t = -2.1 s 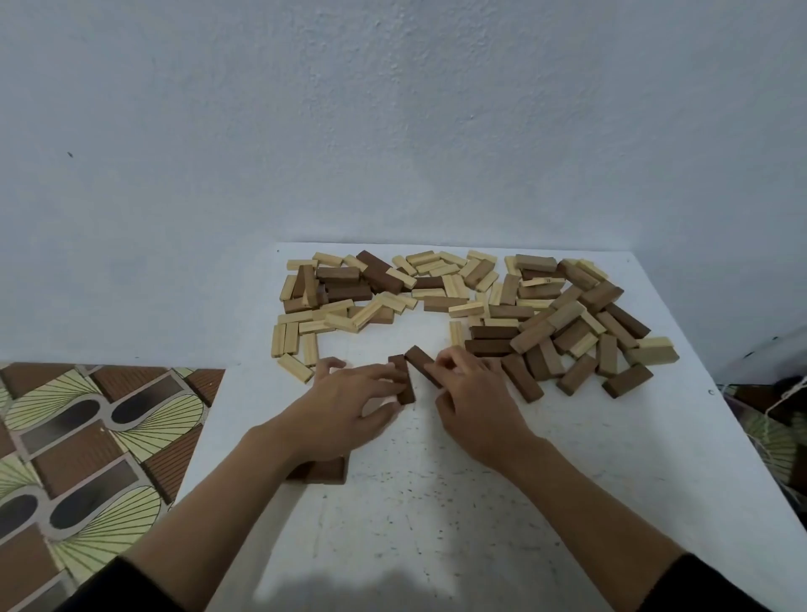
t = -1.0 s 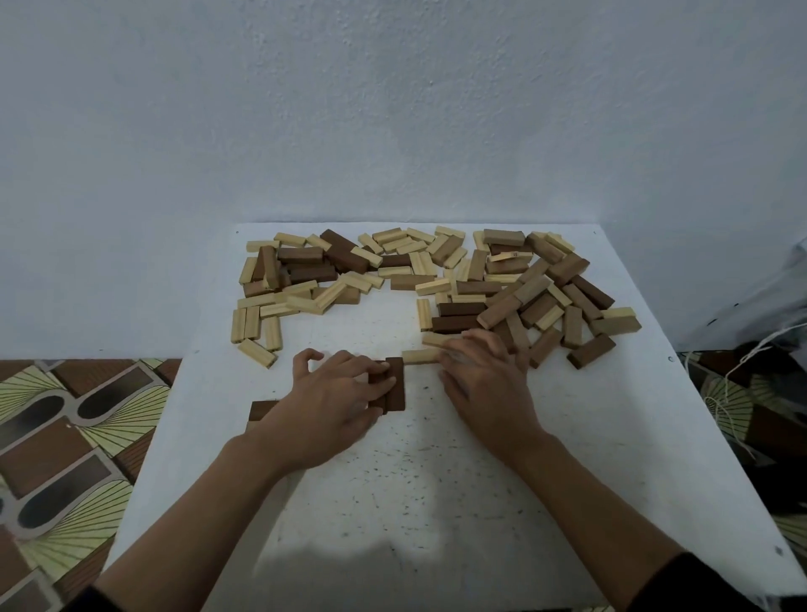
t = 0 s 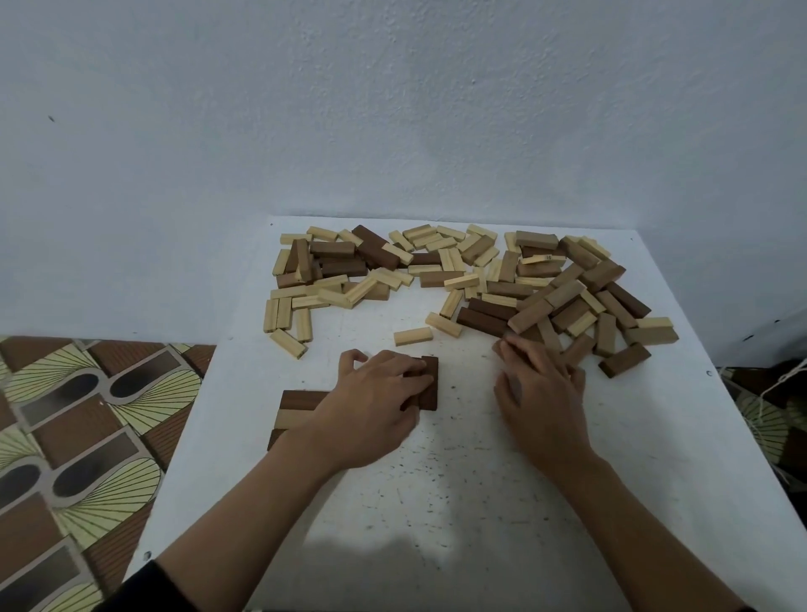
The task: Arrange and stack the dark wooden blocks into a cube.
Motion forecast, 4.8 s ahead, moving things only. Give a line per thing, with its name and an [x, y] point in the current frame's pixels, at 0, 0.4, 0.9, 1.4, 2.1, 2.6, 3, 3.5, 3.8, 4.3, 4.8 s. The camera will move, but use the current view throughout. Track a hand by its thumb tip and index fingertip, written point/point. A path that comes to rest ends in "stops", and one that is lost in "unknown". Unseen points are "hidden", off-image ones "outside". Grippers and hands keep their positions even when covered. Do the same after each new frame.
dark reddish-brown block: [413, 391] [421, 396] [412, 395] [410, 397] [411, 398] [412, 397] [394, 387] [296, 387] [282, 408] [285, 414] [282, 420]
dark brown block: [429, 382] [440, 393] [429, 395] [428, 398] [429, 400] [431, 401] [413, 391] [318, 390] [302, 412] [305, 417] [302, 420]
warm brown block: [486, 384] [458, 396] [448, 400] [446, 400] [448, 403] [449, 403] [433, 394] [340, 392] [323, 413] [326, 419] [324, 421]
left hand: [422, 400]/[436, 373] [427, 411]/[445, 376] [423, 425]/[423, 354] [424, 426]/[424, 370] [427, 436]/[427, 375] [427, 433]/[429, 378] [411, 422]/[412, 369] [310, 427]/[324, 359] [290, 449]/[306, 383] [297, 451]/[307, 386] [294, 469]/[302, 375]
right hand: [504, 374]/[505, 344] [455, 405]/[453, 379] [437, 439]/[445, 351] [434, 429]/[428, 368] [430, 431]/[427, 375] [430, 430]/[428, 373] [409, 427]/[413, 361] [309, 426]/[324, 358] [291, 450]/[309, 383] [296, 456]/[313, 390] [309, 467]/[325, 369]

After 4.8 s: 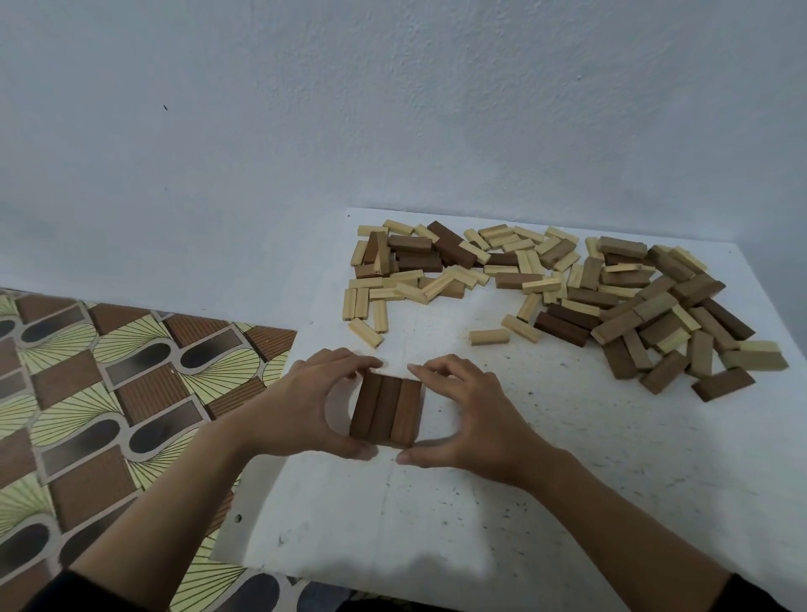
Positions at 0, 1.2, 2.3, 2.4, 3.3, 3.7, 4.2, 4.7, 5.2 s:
medium brown block: [450, 289] [450, 289] [450, 289] [450, 289] [450, 289] [450, 289] [450, 289] [450, 289] [465, 306]
pale wooden block: [489, 337] [489, 337] [489, 337] [489, 337] [489, 337] [489, 337] [489, 337] [499, 338] [516, 339]
left hand: [378, 455]/[384, 365] [390, 448]/[391, 378] [379, 445]/[388, 366] [376, 447]/[386, 370] [381, 447]/[390, 366] [371, 336]/[383, 336] [432, 310]/[440, 277] [414, 322]/[409, 328] [478, 322]/[470, 304]
right hand: [394, 456]/[406, 361] [392, 448]/[400, 377] [400, 448]/[409, 364] [399, 449]/[406, 368] [397, 449]/[406, 369] [469, 373]/[462, 362] [485, 347]/[477, 319] [502, 345]/[497, 333] [526, 369]/[521, 353]

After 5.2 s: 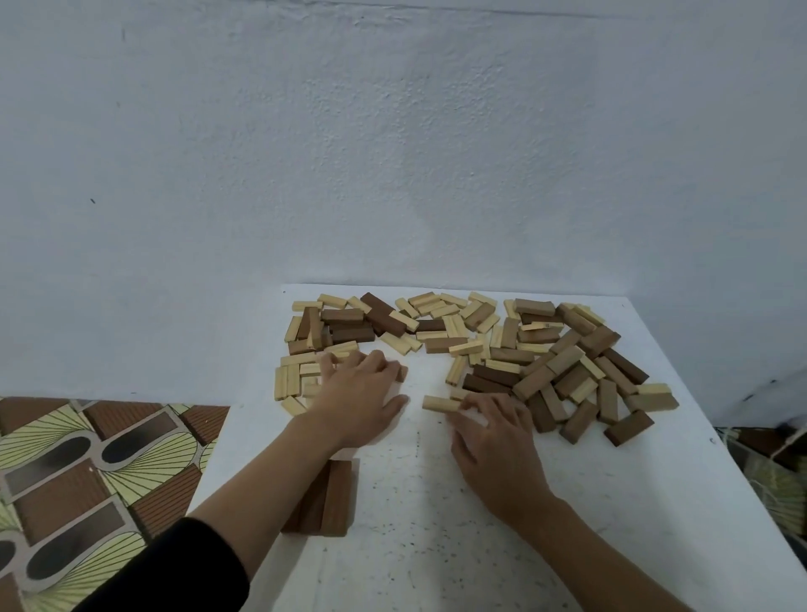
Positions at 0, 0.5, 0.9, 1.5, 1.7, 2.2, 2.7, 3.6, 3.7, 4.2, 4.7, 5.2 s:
medium brown block: [398, 374] [384, 414] [423, 434] [446, 456] [445, 461] [443, 473] [436, 442] [431, 451] [430, 449] [428, 448] [431, 436] [476, 462]
dark chocolate block: [487, 388] [485, 385] [484, 384] [454, 423] [453, 441] [454, 451] [451, 447] [447, 448] [446, 448] [444, 450] [444, 444] [474, 482]
very dark brown block: [487, 385] [487, 385] [487, 385] [487, 385] [487, 385] [485, 373] [467, 437] [466, 447] [464, 448] [462, 452] [460, 455] [471, 504]
pale wooden block: [441, 405] [400, 377] stops
pale wooden block: [460, 394] [445, 385] [434, 379] [424, 371] stops
left hand: [407, 391]/[400, 372] [378, 419]/[391, 410] [421, 442]/[428, 439] [445, 465]/[455, 452] [452, 482]/[464, 464] [445, 484]/[454, 447] [445, 465]/[458, 455] [441, 476]/[446, 436] [440, 479]/[444, 430] [437, 482]/[441, 417] [455, 462]/[443, 401] [457, 501]/[480, 436]
right hand: [457, 432]/[452, 417] [438, 411]/[432, 386] [464, 433]/[452, 402] [475, 463]/[451, 430] [470, 467]/[447, 448] [496, 404]/[489, 374] [464, 460]/[458, 440] [452, 482]/[447, 421] [451, 482]/[447, 420] [443, 478]/[447, 428] [473, 440]/[479, 415] [491, 463]/[490, 435]

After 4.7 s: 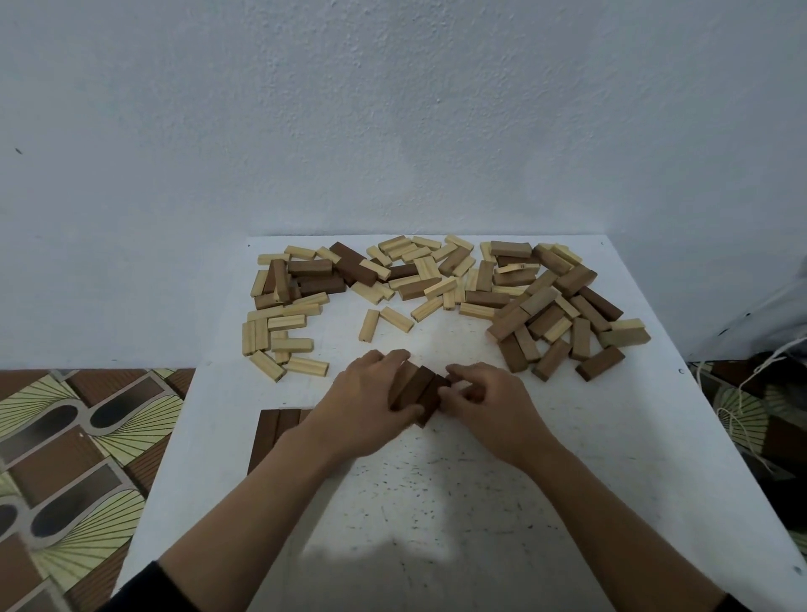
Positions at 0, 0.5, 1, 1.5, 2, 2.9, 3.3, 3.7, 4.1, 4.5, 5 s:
medium brown block: [401, 381] [445, 404] [446, 399] [441, 394] stops
dark chocolate block: [415, 389] [444, 423] [447, 417] [443, 411] stops
very dark brown block: [430, 397] [441, 443] [447, 437] [443, 432] [442, 430] [441, 428] [441, 428] [440, 428] [438, 428] [439, 427] [441, 434]
left hand: [424, 404]/[412, 346] [427, 441]/[449, 379] [438, 444]/[416, 388] [423, 450]/[394, 405] [415, 441]/[400, 397] [437, 449]/[409, 374] [437, 443]/[416, 371] [432, 436]/[419, 376] [434, 436]/[418, 374] [436, 437]/[421, 374] [440, 445]/[423, 392]
right hand: [443, 383]/[450, 358] [461, 404]/[461, 377] [454, 451]/[470, 386] [464, 436]/[475, 379] [460, 434]/[467, 385] [455, 440]/[472, 374] [456, 446]/[458, 362] [451, 442]/[452, 374] [450, 440]/[450, 372] [451, 441]/[451, 372] [454, 447]/[450, 382]

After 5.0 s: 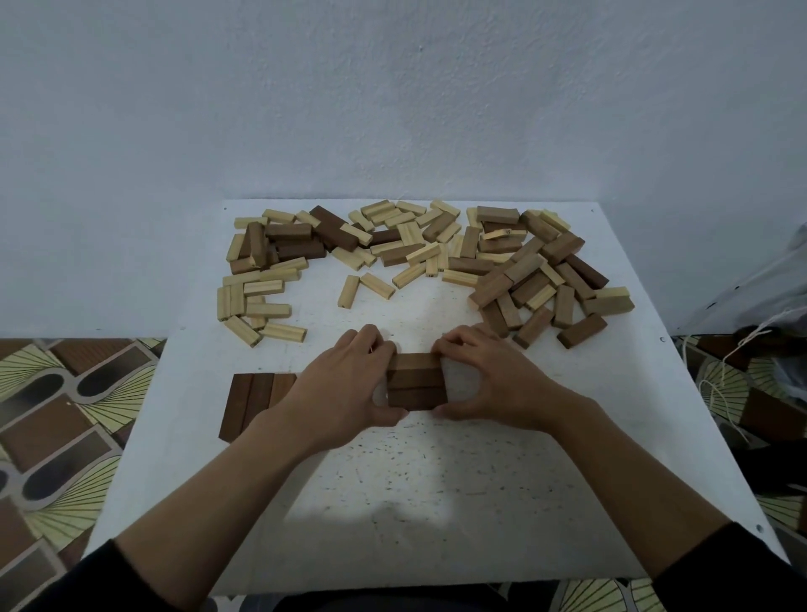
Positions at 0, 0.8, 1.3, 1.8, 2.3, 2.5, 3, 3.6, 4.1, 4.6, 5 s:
medium brown block: [415, 361] [263, 356] [255, 375] [251, 381] [252, 382] [253, 382] [255, 383] [255, 382] [254, 381] [245, 376] [245, 376]
dark chocolate block: [415, 379] [260, 375] [254, 395] stops
very dark brown block: [416, 397] [255, 397] [248, 417] [243, 424] [244, 423] [245, 424] [250, 423] [250, 423] [248, 423] [241, 421] [241, 421]
left hand: [415, 409]/[400, 357] [238, 410]/[253, 345] [232, 430]/[247, 366] [231, 438]/[238, 374] [247, 442]/[259, 374] [247, 440]/[259, 375] [258, 442]/[265, 377] [259, 444]/[269, 373] [259, 446]/[268, 375] [249, 452]/[262, 350] [295, 335]/[295, 336]
right hand: [429, 411]/[427, 347] [268, 415]/[290, 345] [256, 433]/[281, 360] [255, 442]/[281, 373] [256, 442]/[283, 370] [252, 444]/[279, 356] [251, 440]/[277, 369] [252, 444]/[276, 381] [247, 444]/[276, 384] [263, 452]/[287, 339] [346, 351]/[352, 344]

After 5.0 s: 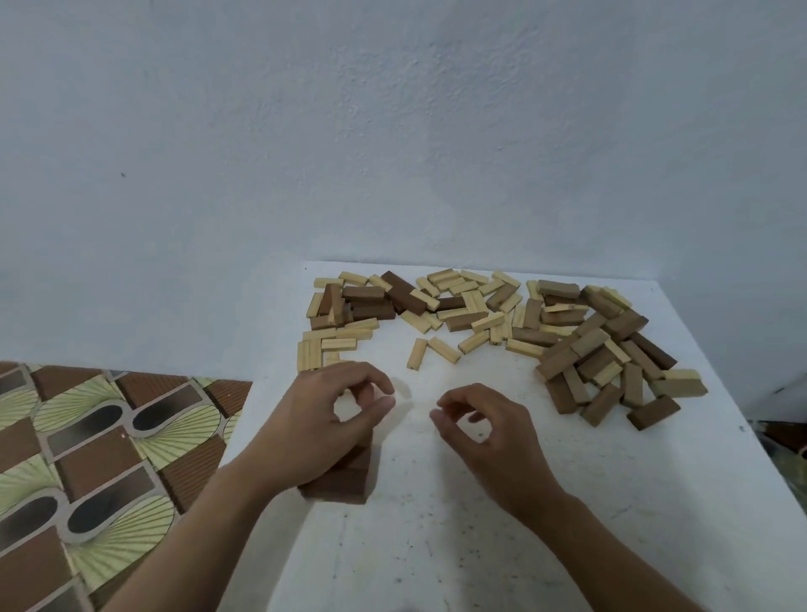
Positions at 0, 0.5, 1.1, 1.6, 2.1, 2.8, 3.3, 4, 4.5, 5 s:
tan brown block: [335, 303] [343, 303] [332, 298] [421, 384] [454, 436] [442, 437] [442, 437] [442, 437] [442, 437] [453, 442]
deep red-brown block: [407, 300] [407, 300] [405, 299] [456, 366] [483, 431] [481, 436] [481, 436] [481, 431] [478, 430] [471, 437]
walnut brown block: [363, 293] [363, 293] [363, 293] [363, 293] [363, 293] [378, 292] [384, 296] [409, 422] [430, 435] [435, 436]
left hand: [390, 397]/[391, 398] [353, 310]/[352, 294] [340, 292]/[346, 291] [432, 391]/[440, 366] [481, 436]/[448, 427] [365, 301]/[371, 295] [394, 301]/[396, 283] [427, 429]/[427, 389] [441, 455]/[434, 410] [453, 473]/[444, 422]
right hand: [431, 416]/[436, 409] [436, 328]/[433, 315] [419, 308]/[408, 297] [465, 380]/[459, 343] [467, 442]/[478, 415] [470, 391]/[468, 389] [471, 391]/[468, 387] [467, 448]/[467, 395] [460, 439]/[463, 399] [463, 417]/[466, 393]

